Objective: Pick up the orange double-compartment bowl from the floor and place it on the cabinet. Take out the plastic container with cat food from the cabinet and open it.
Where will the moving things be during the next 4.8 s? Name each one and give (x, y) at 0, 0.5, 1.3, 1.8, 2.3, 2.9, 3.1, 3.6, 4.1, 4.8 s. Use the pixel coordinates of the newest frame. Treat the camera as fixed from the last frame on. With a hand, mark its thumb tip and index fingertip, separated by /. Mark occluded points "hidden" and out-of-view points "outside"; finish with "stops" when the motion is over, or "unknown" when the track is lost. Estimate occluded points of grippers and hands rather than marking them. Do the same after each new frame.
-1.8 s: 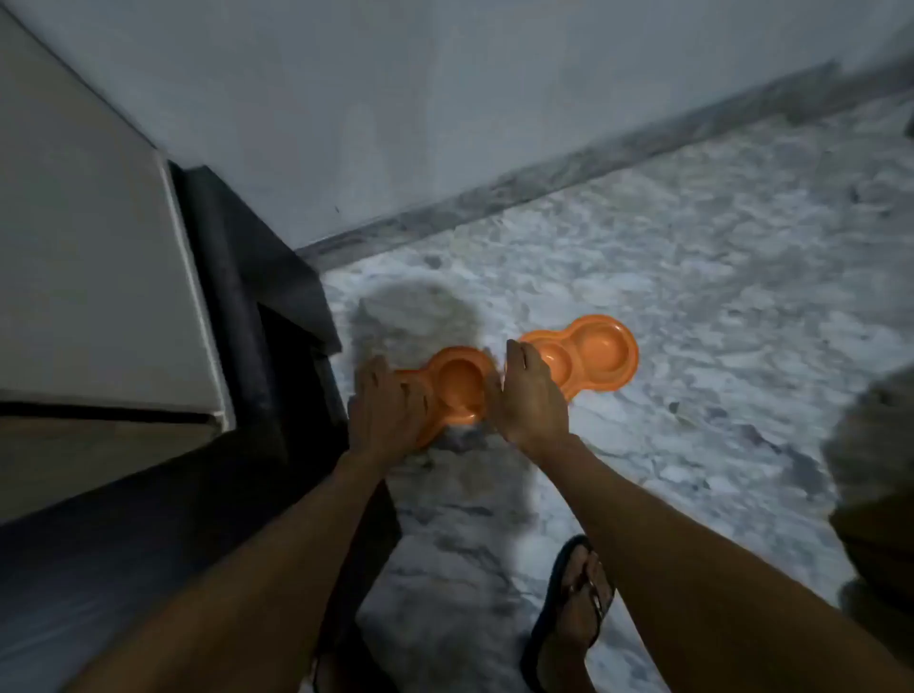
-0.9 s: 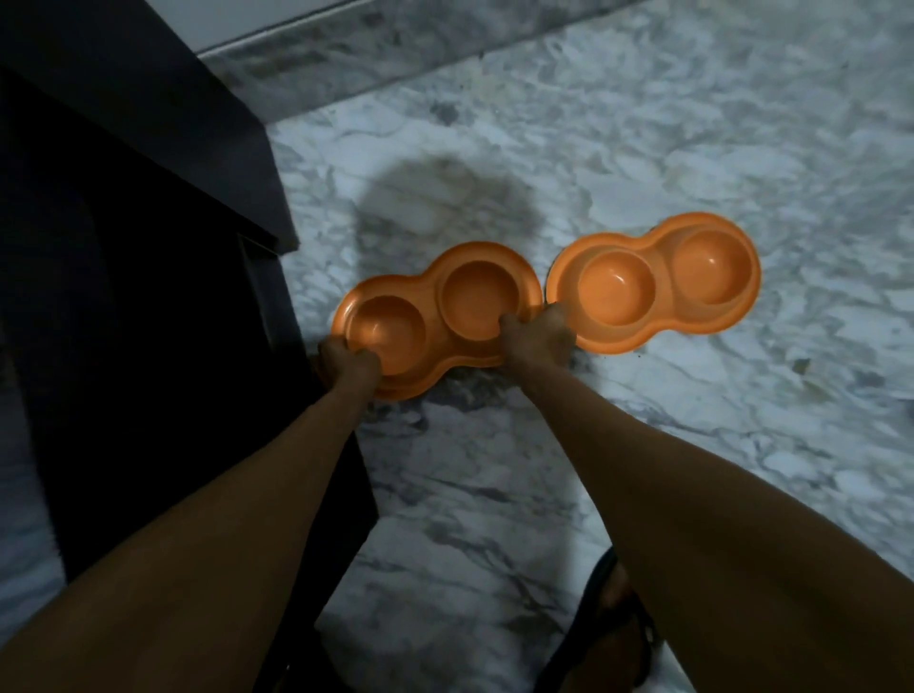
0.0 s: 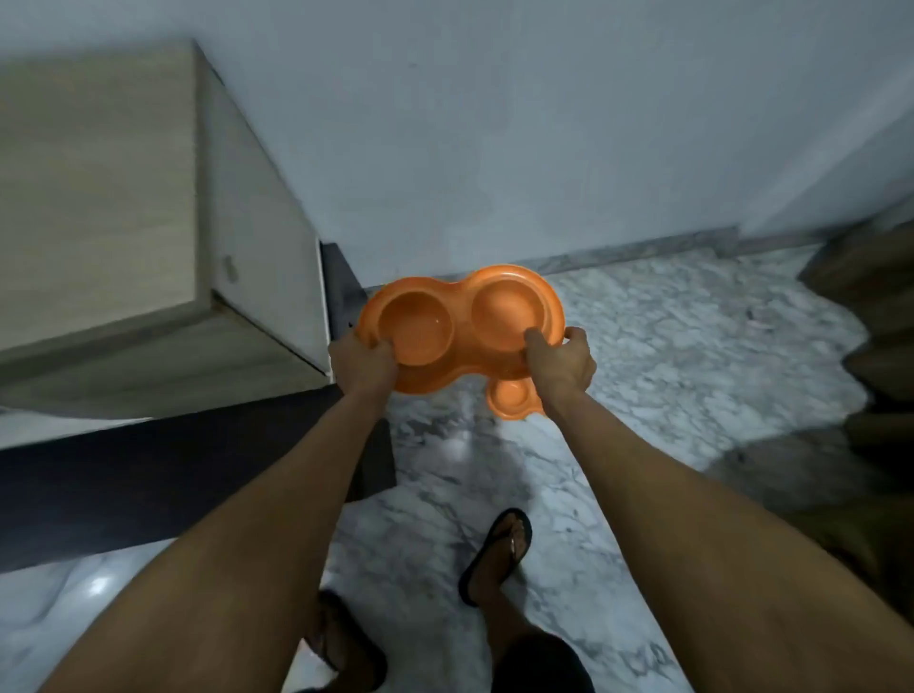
orange double pet bowl: (461, 326) (195, 412) outside outside outside outside stops
left hand: (382, 341)/(383, 346) (55, 433)/(63, 436) outside outside outside outside outside outside outside outside
right hand: (527, 326)/(559, 331) (280, 422)/(344, 413) outside outside outside outside outside outside outside outside

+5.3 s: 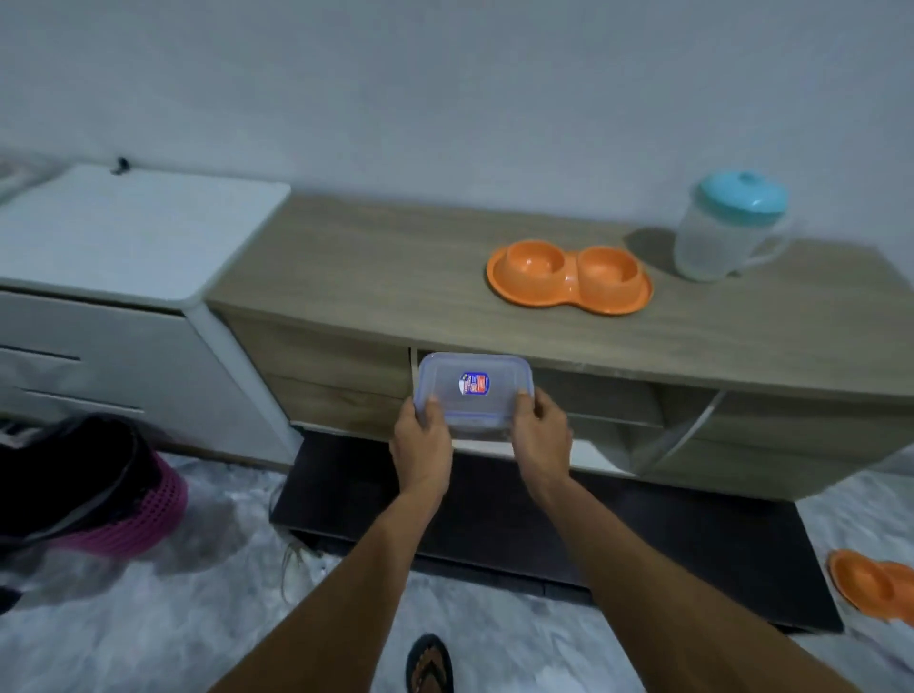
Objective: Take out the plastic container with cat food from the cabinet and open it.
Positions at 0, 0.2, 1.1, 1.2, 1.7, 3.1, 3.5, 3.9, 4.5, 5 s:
clear plastic food container: (474, 400) (456, 321) (427, 252) (428, 251) (436, 265) (439, 276) stops
clear container lid with sticker: (474, 384) (455, 302) (423, 230) (424, 227) (432, 241) (435, 247) (436, 245) (435, 244) (433, 238) (457, 194)
left hand: (429, 399)/(435, 402) (406, 318)/(414, 326) (385, 242)/(391, 248) (386, 239)/(393, 246) (392, 207)/(390, 241) (428, 244)/(417, 268) (425, 246)/(420, 264) (424, 239)/(419, 263) (394, 221)/(390, 242) (420, 191)/(419, 182)
right hand: (525, 394)/(508, 395) (507, 310)/(490, 311) (459, 237)/(456, 239) (462, 236)/(458, 239) (477, 218)/(475, 241) (425, 208)/(435, 230) (420, 206)/(432, 223) (418, 205)/(432, 212) (478, 238)/(480, 250) (497, 195)/(494, 195)

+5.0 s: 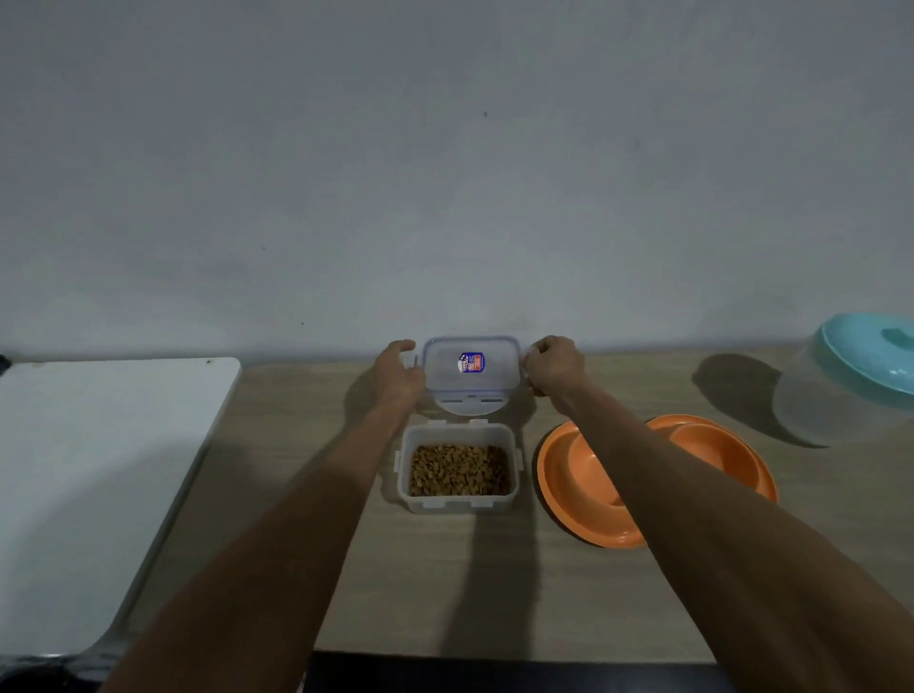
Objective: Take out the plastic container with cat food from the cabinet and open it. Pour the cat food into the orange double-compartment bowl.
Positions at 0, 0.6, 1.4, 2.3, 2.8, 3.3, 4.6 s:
clear plastic food container: (458, 466) (458, 466) (508, 451) (683, 436) (672, 447) (673, 449) (610, 369)
clear container lid with sticker: (471, 364) (467, 391) stops
left hand: (420, 368)/(415, 349) (438, 373)/(422, 382) (429, 357)/(430, 385) (592, 529)/(560, 465) (581, 524)/(555, 464) (580, 522)/(553, 459) (591, 522)/(552, 454)
right hand: (526, 358)/(524, 363) (519, 394)/(528, 392) (560, 429)/(559, 445) (718, 434)/(768, 452) (686, 451)/(744, 455) (684, 450)/(741, 451) (664, 350)/(664, 357)

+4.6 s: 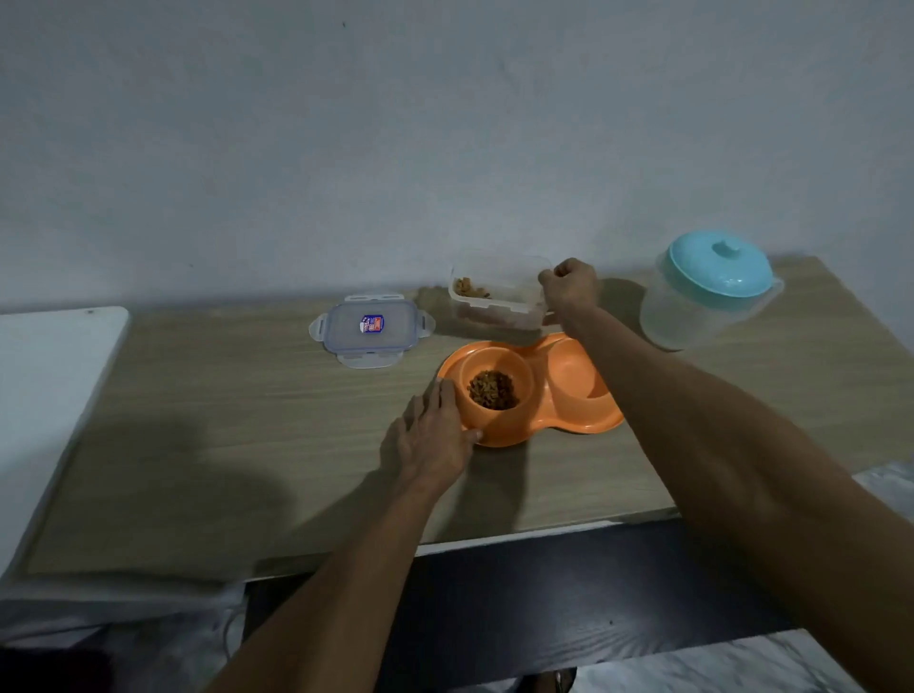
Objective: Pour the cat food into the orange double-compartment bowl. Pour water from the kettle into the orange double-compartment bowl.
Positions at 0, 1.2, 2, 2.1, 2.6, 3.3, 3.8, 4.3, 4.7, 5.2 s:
clear plastic food container: (500, 293) (486, 305) stops
clear pitcher with blue lid: (704, 290) (699, 293) (682, 292) (683, 292) (660, 298) (648, 316) stops
left hand: (480, 427)/(447, 373) (536, 416)/(493, 351) (613, 406)/(540, 348) (611, 407)/(541, 348) (609, 410)/(541, 347) stops
right hand: (545, 273)/(545, 279) (726, 242)/(710, 252) (773, 273)/(751, 297) (763, 269)/(755, 293) (723, 244)/(749, 272) (665, 247)/(701, 280) (660, 246)/(688, 283) (663, 244)/(692, 280) (663, 242)/(693, 278) (661, 238)/(685, 276)

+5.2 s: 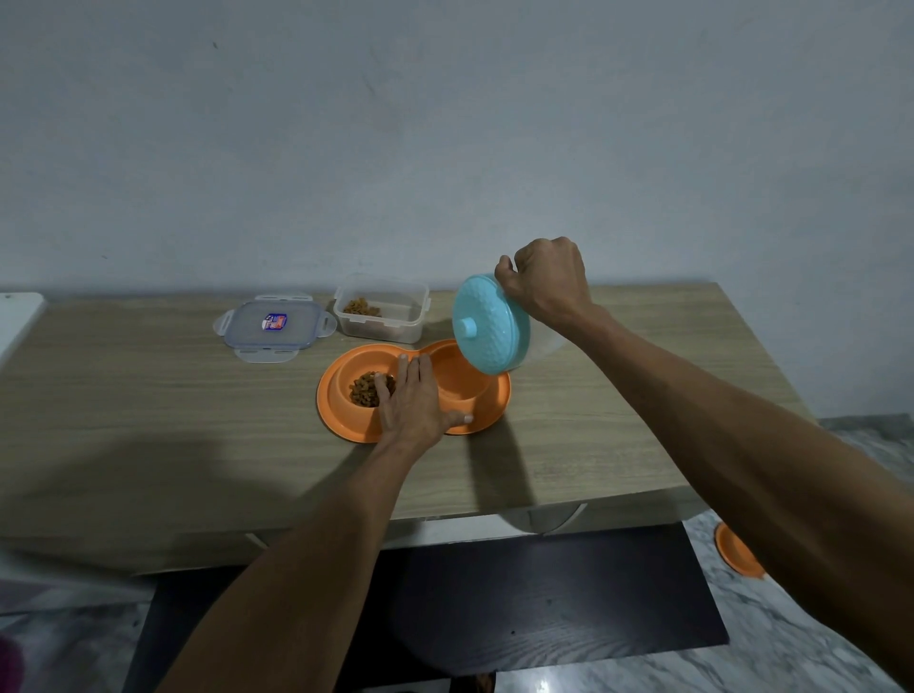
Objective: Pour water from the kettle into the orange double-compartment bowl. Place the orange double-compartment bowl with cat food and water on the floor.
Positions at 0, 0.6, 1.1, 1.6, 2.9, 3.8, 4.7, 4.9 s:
orange double pet bowl: (413, 390) (413, 390) (413, 390) (413, 390) (413, 390) (416, 395) (775, 536) outside
clear pitcher with blue lid: (510, 324) (513, 325) (512, 326) (521, 319) (545, 308) stops
left hand: (473, 414)/(422, 351) (473, 415)/(423, 351) (472, 415)/(423, 351) (473, 416)/(423, 352) (474, 409)/(419, 349) (352, 391)/(337, 402) (702, 491)/(650, 473) (843, 549)/(791, 537)
right hand: (507, 253)/(531, 289) (510, 254)/(535, 287) (510, 254)/(532, 290) (539, 258)/(563, 287) (627, 307)/(606, 320) (483, 388)/(512, 400) (906, 589)/outside outside

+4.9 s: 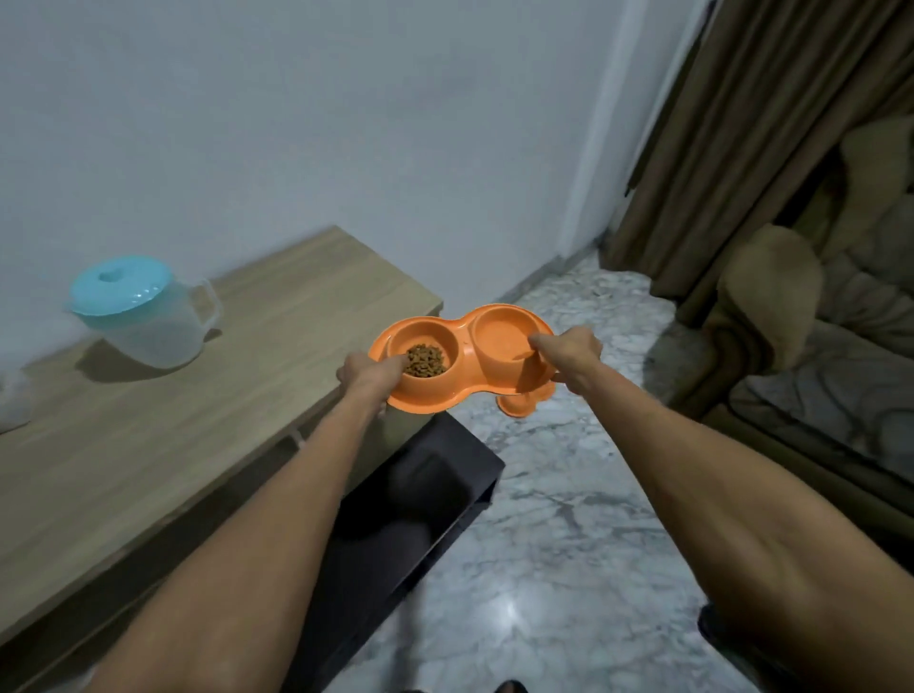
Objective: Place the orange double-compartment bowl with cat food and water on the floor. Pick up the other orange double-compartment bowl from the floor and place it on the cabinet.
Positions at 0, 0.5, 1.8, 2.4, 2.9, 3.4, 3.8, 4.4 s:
orange double pet bowl: (464, 357) (578, 315) (486, 366) (468, 414) stops
orange double pet bowl: (524, 399) (524, 399) (524, 399) (524, 399) (524, 399) (524, 399) (522, 400) (522, 374)
left hand: (406, 355)/(386, 368) (531, 313)/(513, 321) (466, 379)/(462, 391) (448, 429)/(443, 435) (450, 435)/(440, 440) (489, 397)/(477, 401) (518, 400)/(502, 415) (514, 373)/(510, 382)
right hand: (528, 339)/(551, 350) (635, 301)/(652, 312) (507, 351)/(513, 353) (485, 400)/(493, 402) (486, 406)/(492, 406) (515, 379)/(517, 382) (543, 379)/(552, 375) (551, 352)/(557, 351)

